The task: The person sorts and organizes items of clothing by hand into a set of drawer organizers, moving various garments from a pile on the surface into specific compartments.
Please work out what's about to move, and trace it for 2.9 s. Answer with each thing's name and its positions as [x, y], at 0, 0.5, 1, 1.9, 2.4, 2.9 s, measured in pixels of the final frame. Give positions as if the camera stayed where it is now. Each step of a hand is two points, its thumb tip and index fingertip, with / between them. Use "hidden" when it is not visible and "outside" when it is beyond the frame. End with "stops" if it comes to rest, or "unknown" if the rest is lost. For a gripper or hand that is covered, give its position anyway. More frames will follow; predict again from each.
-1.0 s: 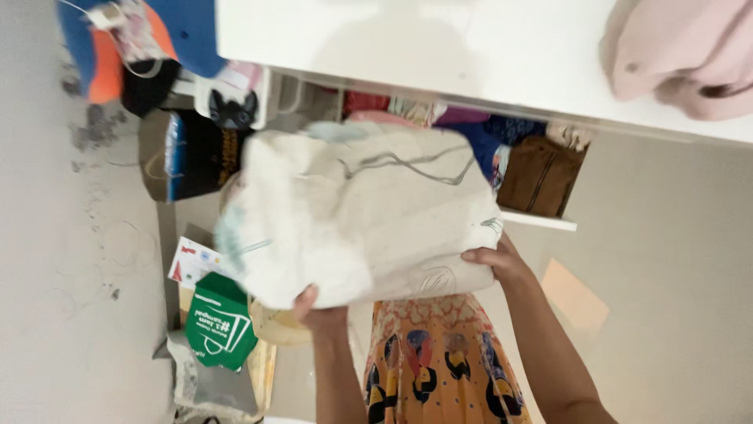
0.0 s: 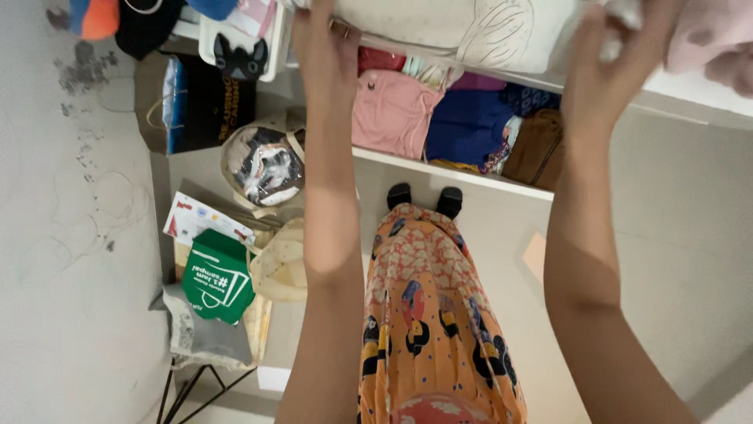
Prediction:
folded white patterned cloth: [465, 24] [515, 67] stops
folded pink shirt: [392, 113] [392, 113] [392, 113] [372, 73] outside hidden
left hand: outside [361, 138]/[362, 135] [365, 122]/[361, 134] [245, 94]/[258, 67] [229, 24]/outside [383, 147]/[373, 139]
right hand: [586, 21]/outside [470, 156]/[475, 142] [471, 155]/[475, 147] [488, 87]/[479, 64] [546, 26]/outside [448, 161]/[444, 147]

